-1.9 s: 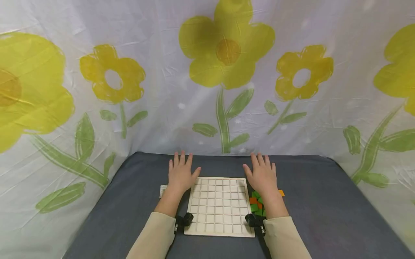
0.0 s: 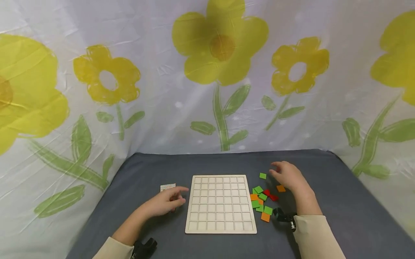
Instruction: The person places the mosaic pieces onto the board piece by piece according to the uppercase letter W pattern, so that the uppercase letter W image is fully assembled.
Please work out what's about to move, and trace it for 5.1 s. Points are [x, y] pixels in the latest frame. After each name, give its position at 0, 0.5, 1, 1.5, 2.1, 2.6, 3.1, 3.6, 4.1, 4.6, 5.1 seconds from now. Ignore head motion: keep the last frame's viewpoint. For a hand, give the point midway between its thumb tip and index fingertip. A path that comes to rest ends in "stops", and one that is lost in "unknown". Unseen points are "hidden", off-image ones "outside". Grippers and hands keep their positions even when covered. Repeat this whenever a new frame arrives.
left hand: [184, 192] [191, 216] stops
right hand: [264, 168] [257, 183] [253, 200] [255, 203] [257, 201] [256, 205] [255, 203] [254, 197] [252, 191] [252, 194] [253, 195]

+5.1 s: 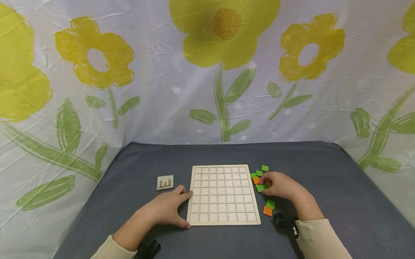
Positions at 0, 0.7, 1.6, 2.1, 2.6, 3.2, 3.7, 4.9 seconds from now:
green square tile: [265, 186] [255, 179] [237, 184] stops
right hand: [254, 189] [250, 180] [233, 184] [232, 183] [241, 172] [262, 169] [279, 179] [274, 176]

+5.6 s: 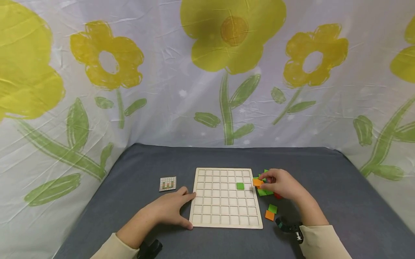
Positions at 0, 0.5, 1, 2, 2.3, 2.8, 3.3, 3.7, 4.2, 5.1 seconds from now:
orange square tile: [257, 183] [244, 193] stops
green square tile: [268, 192] [268, 192] [268, 192] [268, 192] [268, 192] [269, 191] [268, 186] [254, 191] [245, 200] [242, 201]
right hand: [253, 182] [241, 192] [239, 192] [257, 178] [263, 186] [264, 190] [262, 186] [250, 191] [240, 200] [242, 196]

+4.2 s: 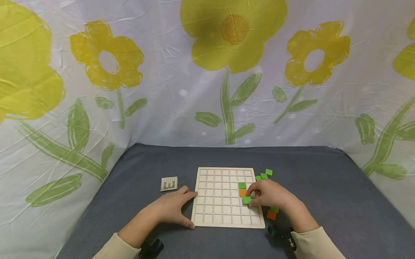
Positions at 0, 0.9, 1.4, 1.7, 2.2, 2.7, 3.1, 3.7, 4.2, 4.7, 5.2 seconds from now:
red quarter-circle tile: [276, 187] [276, 187] [276, 187] [276, 187] [276, 187] [276, 187] [276, 187] [276, 186] [274, 185] [262, 187] [247, 203]
right hand: [242, 200] [244, 195] [258, 185] [266, 185] [274, 194] [273, 189] [270, 188] [272, 189] [268, 186] [257, 191] [242, 204]

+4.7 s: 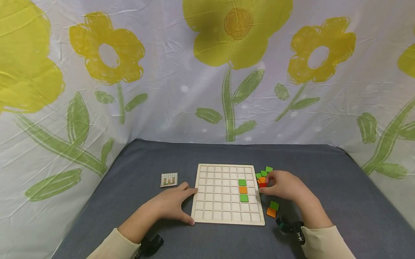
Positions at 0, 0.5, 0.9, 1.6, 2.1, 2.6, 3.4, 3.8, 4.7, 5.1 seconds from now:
red quarter-circle tile: [263, 185] [247, 201] [245, 205] stops
green square tile: [274, 206] [274, 206] [274, 206] [274, 206] [274, 206] [273, 205] [271, 191] [265, 187] [236, 206] [236, 206]
right hand: [257, 188] [242, 202] [243, 208] [244, 208] [259, 192] [272, 201] [267, 192] [263, 188] [237, 206] [237, 206]

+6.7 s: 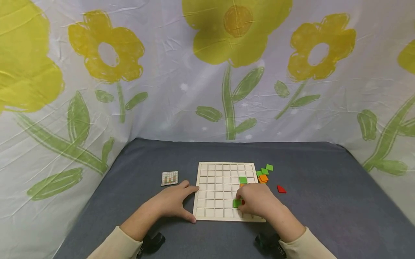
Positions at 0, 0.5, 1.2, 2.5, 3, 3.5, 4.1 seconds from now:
orange square tile: hidden hidden [272, 209] [233, 197] [228, 203] stops
right hand: [234, 203] [230, 202] [265, 208] [231, 196] [227, 202] [224, 202] [251, 181]

